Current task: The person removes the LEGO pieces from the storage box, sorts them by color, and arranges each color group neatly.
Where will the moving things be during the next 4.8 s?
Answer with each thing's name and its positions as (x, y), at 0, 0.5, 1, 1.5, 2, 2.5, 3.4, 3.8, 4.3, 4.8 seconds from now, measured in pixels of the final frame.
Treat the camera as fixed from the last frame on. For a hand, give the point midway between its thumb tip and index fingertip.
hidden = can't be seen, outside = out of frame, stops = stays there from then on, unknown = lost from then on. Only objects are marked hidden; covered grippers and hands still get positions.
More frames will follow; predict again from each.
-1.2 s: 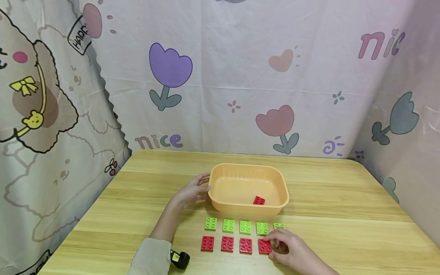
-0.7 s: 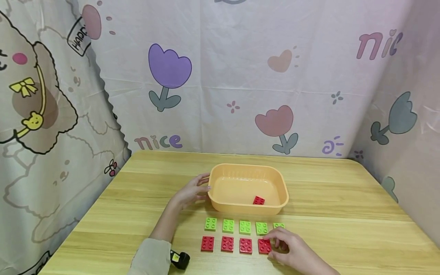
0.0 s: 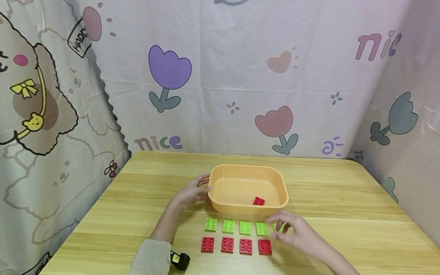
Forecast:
red LEGO brick: (258, 202) (258, 202) (258, 202) (254, 201) (245, 193) (245, 194) (244, 193) (245, 190) (251, 190) (258, 193)
right hand: (266, 231) (261, 201) (256, 200) (251, 202) (245, 192) (244, 195) (242, 195) (243, 192) (249, 192) (256, 197)

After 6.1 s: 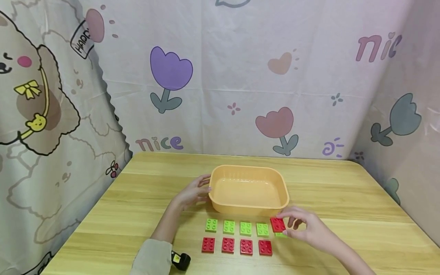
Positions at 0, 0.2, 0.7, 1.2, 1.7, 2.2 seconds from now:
red LEGO brick: (278, 225) (280, 229) (282, 236) (284, 242) (283, 247) (284, 248)
right hand: (277, 228) (278, 231) (280, 239) (282, 246) (282, 250) (281, 252)

